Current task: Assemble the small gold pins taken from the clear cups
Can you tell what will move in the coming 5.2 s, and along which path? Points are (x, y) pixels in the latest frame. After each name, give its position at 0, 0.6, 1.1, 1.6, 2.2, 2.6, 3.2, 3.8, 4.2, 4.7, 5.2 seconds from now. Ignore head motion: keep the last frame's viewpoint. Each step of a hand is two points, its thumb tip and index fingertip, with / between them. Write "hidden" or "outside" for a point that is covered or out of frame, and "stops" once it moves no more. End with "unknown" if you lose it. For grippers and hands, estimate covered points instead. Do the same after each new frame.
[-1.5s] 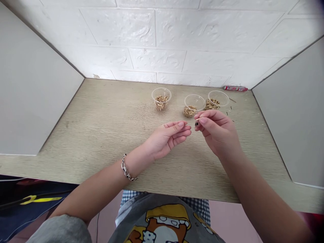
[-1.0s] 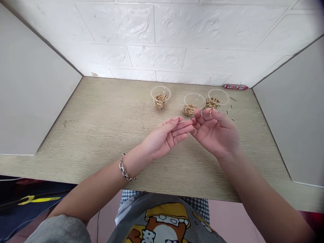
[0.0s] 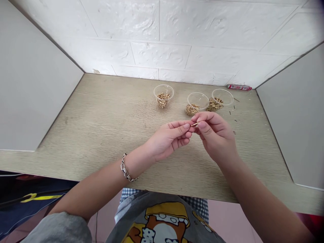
right hand: (199, 123)/(198, 124) (196, 124)/(195, 127) (195, 125)/(193, 130) (193, 126)/(192, 130) (200, 125)/(200, 125) (201, 124)/(204, 125) (197, 125)/(198, 115) (198, 126)/(201, 112) (198, 127)/(201, 112) (198, 127)/(200, 112) (194, 129)/(197, 114)

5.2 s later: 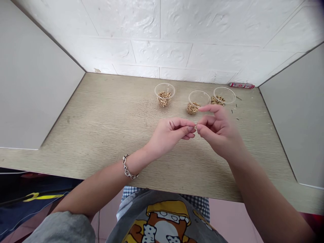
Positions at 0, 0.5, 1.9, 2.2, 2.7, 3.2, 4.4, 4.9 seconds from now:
small gold pin: (195, 128) (182, 130) (205, 123) (204, 120) (200, 120) (196, 121) (204, 119) (199, 118)
left hand: (195, 127)/(197, 127) (179, 120)/(187, 119) (189, 125)/(196, 119) (192, 125)/(197, 118) (190, 124)/(195, 123) (191, 125)/(195, 124) (192, 128)/(198, 124) (183, 124)/(198, 118)
right hand: (196, 128)/(198, 113) (186, 132)/(180, 129) (203, 127)/(205, 125) (208, 121)/(205, 114) (202, 115)/(199, 116) (198, 121)/(196, 119) (207, 122)/(205, 122) (203, 119)/(201, 118)

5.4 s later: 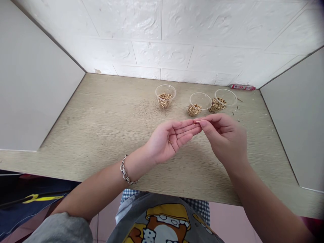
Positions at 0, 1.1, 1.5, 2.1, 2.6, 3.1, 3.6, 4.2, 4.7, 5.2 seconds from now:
small gold pin: (197, 122) (195, 127) (193, 129) (194, 126) (195, 123) (195, 119) (195, 114) hidden hidden hidden
small gold pin: hidden hidden hidden hidden hidden (182, 133) (182, 129) (172, 127) stops
left hand: (182, 126)/(197, 122) (192, 126)/(196, 126) (192, 128)/(195, 129) (191, 126)/(195, 124) (184, 122)/(197, 120) (166, 109)/(196, 115) (157, 106)/(194, 111) (158, 110)/(181, 112) (160, 110)/(183, 113) (160, 110)/(184, 112)
right hand: (201, 123)/(199, 123) (198, 128)/(196, 130) (196, 131)/(196, 135) (197, 127)/(194, 131) (200, 124)/(196, 125) (189, 132)/(185, 132) (178, 143)/(180, 143) (205, 97)/(202, 101) (199, 105)/(197, 109) unknown

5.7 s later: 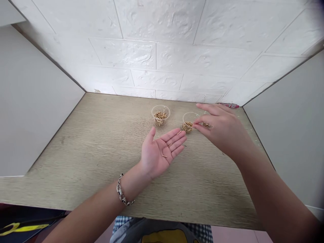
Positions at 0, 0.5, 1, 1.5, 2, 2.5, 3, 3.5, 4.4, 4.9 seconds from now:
small gold pin: (179, 132) (182, 134) (182, 135) (185, 137) (185, 138) (185, 137) (186, 137) hidden hidden hidden
small curved gold pin: (164, 156) (165, 157) (166, 158) (166, 158) (166, 159) (168, 160) (169, 161) (169, 162) (168, 158) (170, 161)
small gold pin: (170, 145) (173, 146) (173, 147) (174, 148) (175, 149) (176, 149) (176, 149) (176, 149) (175, 147) (176, 150)
small gold pin: (192, 126) (184, 133) (185, 139) (188, 141) (187, 142) (178, 151) (178, 151) (177, 150) hidden hidden
left hand: (156, 127)/(178, 129) (155, 127)/(182, 130) (157, 129)/(182, 133) (160, 128)/(186, 135) (160, 129)/(186, 136) (158, 128)/(187, 132) (158, 128)/(188, 132) (156, 128)/(187, 132) (155, 127)/(185, 130) (159, 129)/(190, 133)
right hand: (196, 123)/(195, 125) (193, 134)/(187, 133) (193, 138)/(187, 135) (198, 140)/(195, 138) (193, 143)/(190, 141) (183, 152)/(182, 151) (184, 150)/(184, 149) (177, 153)/(182, 151) (182, 153)/(181, 153) (184, 153)/(180, 151)

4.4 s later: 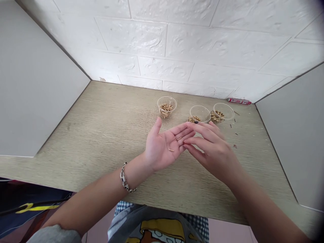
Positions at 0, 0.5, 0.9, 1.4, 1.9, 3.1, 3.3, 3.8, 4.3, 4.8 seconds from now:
small gold pin: (179, 139) (181, 143) (181, 143) (182, 143) (182, 143) hidden hidden (190, 131) (191, 137) (189, 141)
left hand: (160, 118)/(191, 123) (164, 120)/(196, 126) (166, 121)/(198, 127) (164, 120)/(196, 127) (164, 120)/(195, 127) (162, 120)/(187, 123) (168, 122)/(187, 124) (183, 134)/(187, 130) (187, 138)/(187, 135) (186, 138)/(186, 136)
right hand: (187, 146)/(186, 146) (188, 146)/(185, 144) (187, 148)/(184, 145) (185, 144)/(189, 144) (184, 146)/(186, 148) (176, 140)/(176, 141) (179, 139)/(177, 142) (196, 131)/(192, 134) (194, 133)/(194, 142) (191, 136)/(195, 149)

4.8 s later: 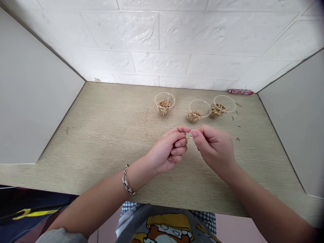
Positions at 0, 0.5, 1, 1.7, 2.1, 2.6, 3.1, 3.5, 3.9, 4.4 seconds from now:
small curved gold pin: hidden hidden hidden hidden hidden hidden (170, 148) (172, 147) (174, 145) (177, 143)
small gold pin: (189, 138) (188, 135) (186, 132) (185, 132) (185, 132) (185, 131) (177, 140) (171, 140) hidden hidden
left hand: (186, 135)/(186, 133) (185, 133)/(184, 131) (184, 130)/(182, 128) (185, 131)/(181, 128) (185, 131)/(179, 128) (185, 130)/(181, 128) (178, 129)/(182, 121) (177, 128)/(183, 124) (181, 127)/(186, 127) (181, 127)/(185, 128)
right hand: (192, 132)/(196, 146) (191, 130)/(194, 142) (189, 127)/(191, 139) (189, 129)/(192, 139) (189, 130)/(189, 139) (189, 129)/(190, 139) (182, 141)/(180, 141) (173, 145)/(172, 142) (172, 147)/(171, 150) (185, 141)/(180, 143)

